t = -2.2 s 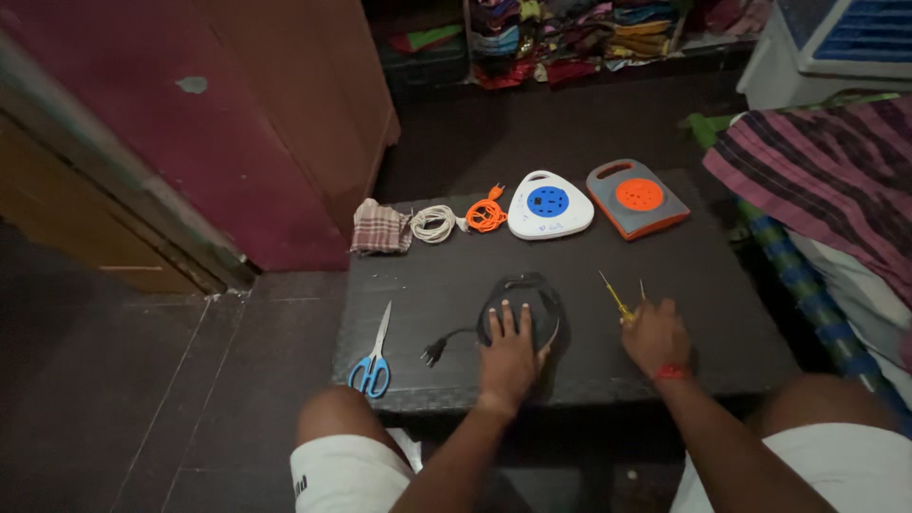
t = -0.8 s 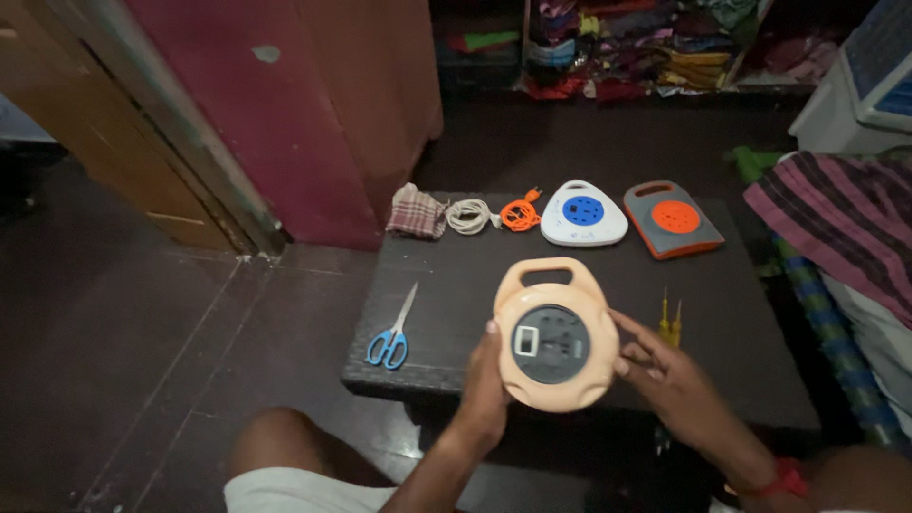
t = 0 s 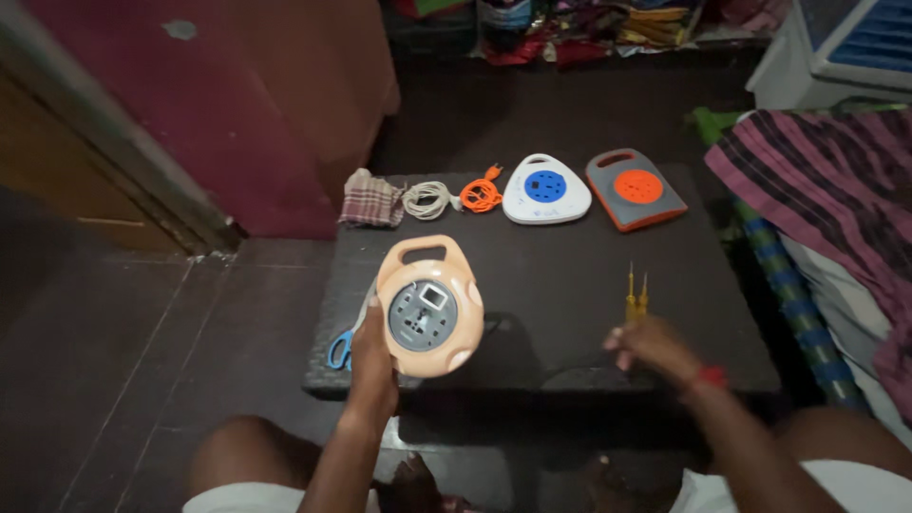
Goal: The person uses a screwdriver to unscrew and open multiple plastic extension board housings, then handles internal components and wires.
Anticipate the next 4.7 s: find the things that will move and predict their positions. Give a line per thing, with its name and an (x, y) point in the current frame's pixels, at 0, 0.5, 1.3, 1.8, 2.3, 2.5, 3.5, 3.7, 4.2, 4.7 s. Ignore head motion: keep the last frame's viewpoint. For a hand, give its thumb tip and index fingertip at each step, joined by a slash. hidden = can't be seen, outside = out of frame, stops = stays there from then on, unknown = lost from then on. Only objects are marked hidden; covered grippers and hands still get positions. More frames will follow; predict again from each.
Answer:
peach round extension reel: (429, 308) (461, 333) (463, 333) (465, 329) (465, 329) (469, 335) (450, 285) (432, 273) (458, 284) (455, 306)
pair of yellow screwdrivers: (637, 299) (623, 291) (425, 293) (354, 323) (362, 333) (367, 339) stops
black power cord with plug: (577, 375) (568, 353) (568, 353) (568, 353) (522, 384) (576, 356) (578, 274) (675, 225) (740, 239) (601, 313)
left hand: (373, 303)/(401, 294) (415, 320)/(437, 323) (439, 316)/(433, 304) (392, 339)/(385, 321) (421, 340)/(404, 305) (454, 339)/(418, 318) (404, 275)/(427, 274) (386, 270)/(411, 268) (412, 277)/(438, 274) (420, 295)/(435, 301)
right hand: (621, 330)/(614, 346) (614, 309)/(636, 301) (459, 315)/(466, 297) (435, 365)/(428, 345) (545, 376)/(558, 351) (498, 385)/(519, 360) (599, 269)/(581, 265) (715, 211)/(692, 209) (853, 154)/(813, 149) (590, 305)/(580, 298)

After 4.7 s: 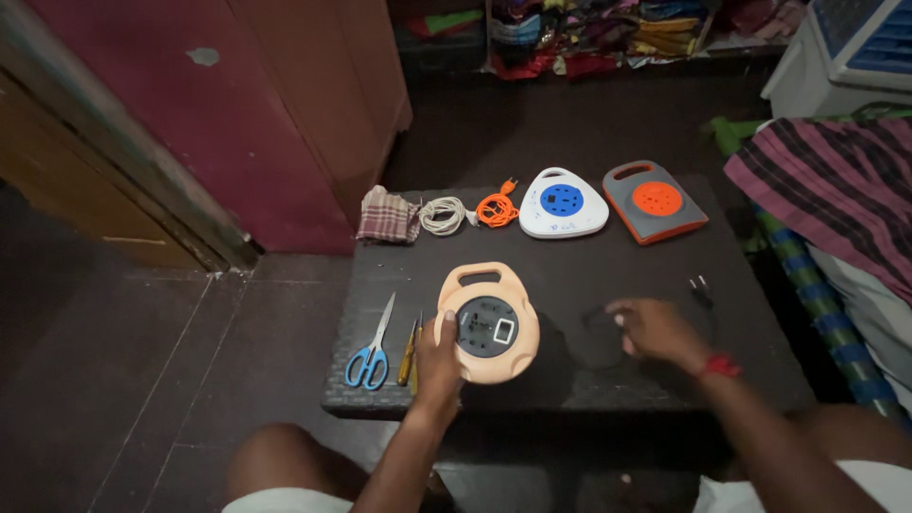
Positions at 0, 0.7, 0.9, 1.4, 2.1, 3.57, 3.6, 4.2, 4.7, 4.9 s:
peach round extension reel: (487, 323) (497, 324) (489, 310) (487, 306) (462, 300) (448, 296) (453, 298) (441, 295) (500, 317) (474, 309)
black power cord with plug: (634, 328) (654, 326) (633, 323) (662, 320) (633, 308) (630, 317) (631, 317) (631, 312) (649, 311) (628, 313)
left hand: (449, 312)/(464, 318) (455, 311)/(470, 307) (446, 304)/(462, 301) (445, 303)/(454, 302) (417, 298)/(436, 294) (404, 300)/(428, 291) (407, 301)/(431, 293) (394, 301)/(415, 291) (453, 308)/(468, 304) (430, 304)/(450, 303)
right hand: (618, 319)/(607, 312) (558, 335)/(552, 342) (605, 296)/(596, 298) (583, 318)/(584, 290) (660, 284)/(663, 265) (680, 285)/(687, 258) (676, 291)/(687, 255) (676, 269)/(672, 270) (577, 338)/(571, 333) (668, 306)/(663, 303)

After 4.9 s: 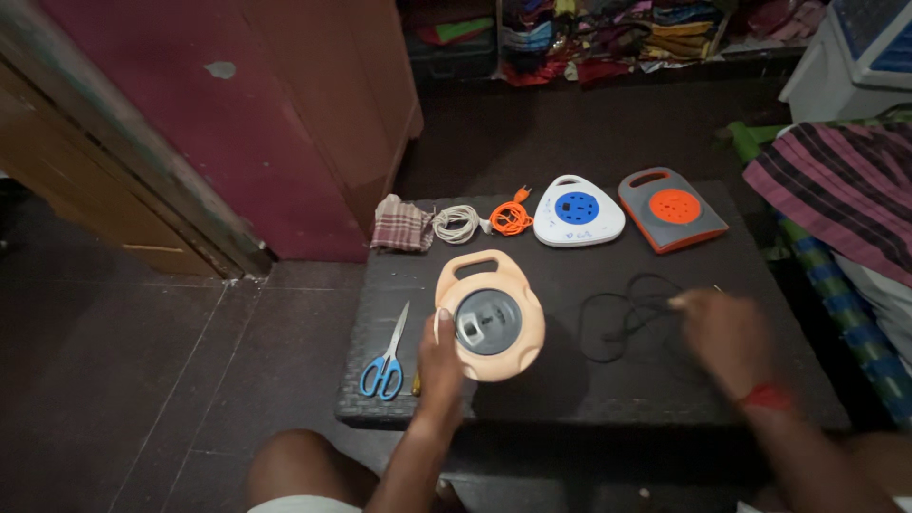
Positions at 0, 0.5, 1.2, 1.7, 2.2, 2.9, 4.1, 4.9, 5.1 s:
peach round extension reel: (489, 316) (516, 328) (516, 329) (518, 327) (524, 329) (524, 344) (514, 337) (508, 342) (505, 344)
black power cord with plug: (644, 319) (662, 319) (667, 326) stops
left hand: (444, 312)/(463, 310) (469, 320)/(485, 316) (469, 320)/(486, 320) (475, 319)/(485, 316) (480, 311)/(496, 307) (490, 319)/(492, 315) (484, 310)/(480, 319) (483, 325)/(470, 324) (480, 331)/(463, 327)
right hand: (686, 313)/(680, 309) (581, 347)/(571, 336) (572, 367)/(582, 379) (598, 343)/(599, 320) (569, 350)/(556, 329) (530, 382)/(536, 327) (519, 341)/(531, 361) (511, 367)/(539, 351) (510, 382)/(501, 386)

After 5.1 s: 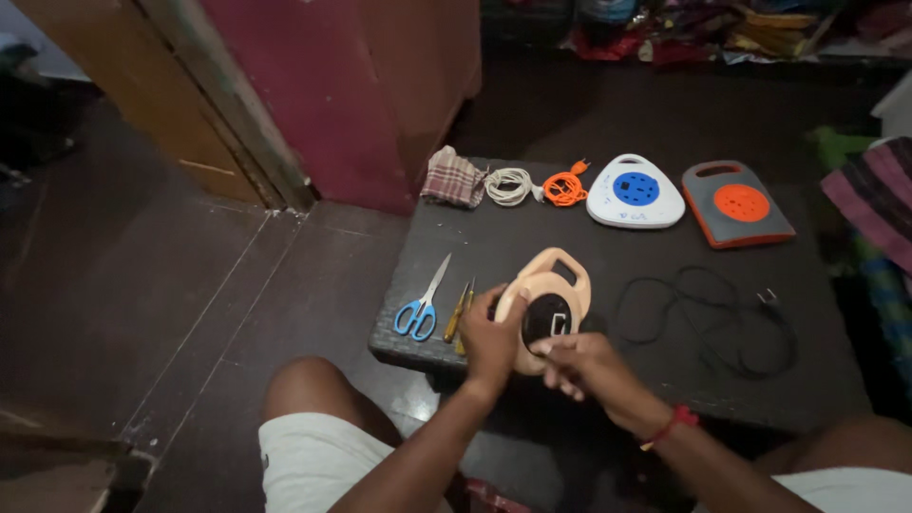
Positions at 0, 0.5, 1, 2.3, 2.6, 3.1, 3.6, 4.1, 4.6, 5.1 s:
peach round extension reel: (546, 311) (567, 306) (575, 308) (567, 309) (554, 300) (572, 304) (552, 297) (570, 301) (547, 294) (560, 299)
left hand: (524, 293)/(505, 287) (542, 293)/(544, 299) (543, 297)/(550, 306) (538, 307)/(539, 304) (528, 303)/(523, 299) (543, 309)/(540, 298) (525, 300)/(528, 288) (541, 307)/(545, 294) (514, 298)/(525, 285) (529, 333)/(533, 297)
right hand: (544, 347)/(532, 351) (594, 333)/(591, 298) (576, 374)/(555, 343) (590, 344)/(582, 301) (577, 352)/(582, 329) (586, 339)/(579, 294) (576, 344)/(578, 319) (591, 326)/(579, 290) (577, 340)/(576, 317) (559, 349)/(548, 307)

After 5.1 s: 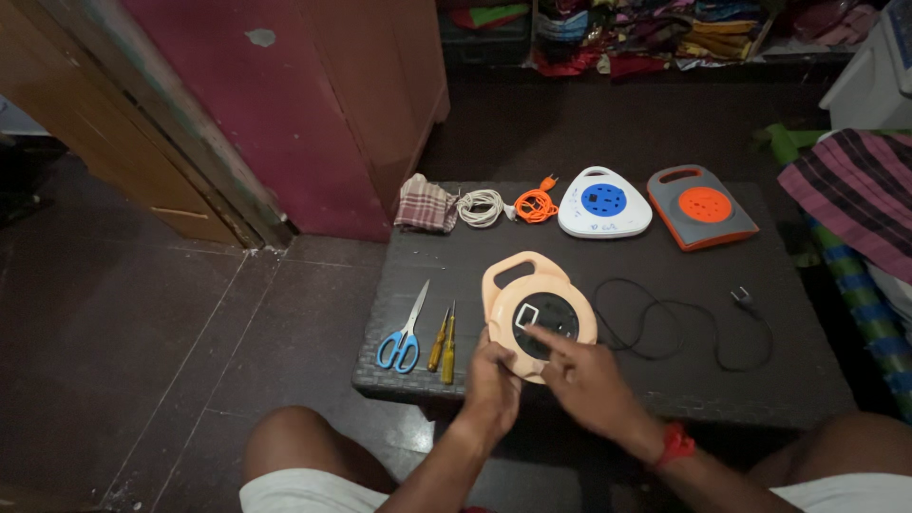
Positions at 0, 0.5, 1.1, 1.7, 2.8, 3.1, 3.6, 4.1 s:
left hand: (511, 354)/(513, 317) (512, 352)/(506, 314) (517, 329)/(522, 310) (515, 327)/(515, 306) (523, 335)/(510, 309) (536, 351)/(518, 317) (528, 333)/(515, 306) (533, 342)/(517, 315)
right hand: (542, 367)/(527, 326) (566, 351)/(569, 313) (533, 381)/(515, 374) (551, 359)/(563, 299) (542, 357)/(565, 315) (561, 334)/(570, 361) (554, 356)/(567, 304) (549, 354)/(569, 336)

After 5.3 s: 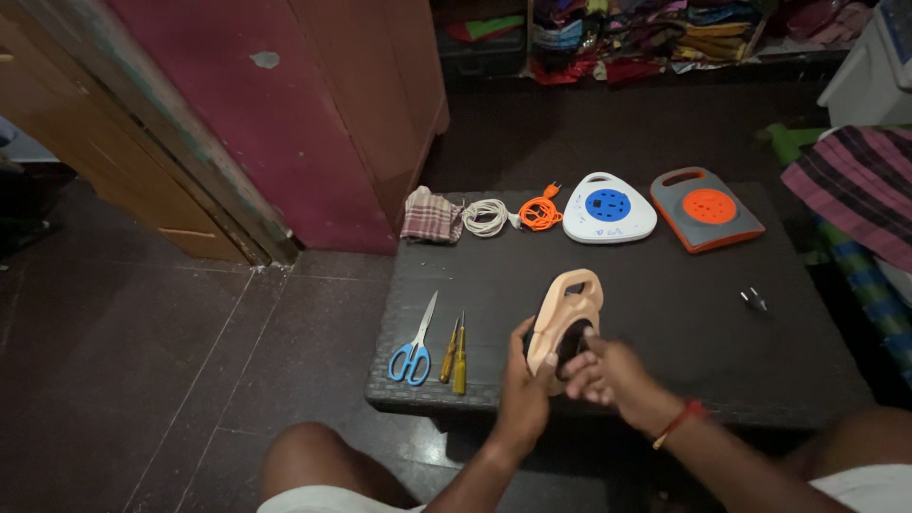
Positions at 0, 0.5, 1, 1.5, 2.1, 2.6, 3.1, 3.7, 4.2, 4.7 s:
peach round extension reel: (564, 329) (552, 323) (565, 337) (556, 327) (569, 326) (557, 326) (536, 320) (541, 329) (523, 324) (517, 322)
black power cord with plug: (727, 331) (727, 331) (727, 331) (727, 331) hidden hidden (596, 342) hidden hidden (610, 310)
left hand: (552, 356)/(536, 320) (535, 339)/(524, 319) (556, 369)/(532, 336) (547, 348)/(527, 317) (560, 353)/(535, 317) (535, 333)/(530, 315) (478, 318)/(516, 312) (497, 317)/(517, 315) (473, 322)/(497, 316) (467, 332)/(491, 317)
right hand: (578, 334)/(569, 363) (561, 357)/(578, 312) (579, 342)/(577, 370) (565, 361)/(572, 317) (599, 333)/(575, 354) (584, 345)/(581, 309) (636, 307)/(624, 288) (583, 354)/(577, 335) (576, 358)/(548, 355) (585, 357)/(565, 362)

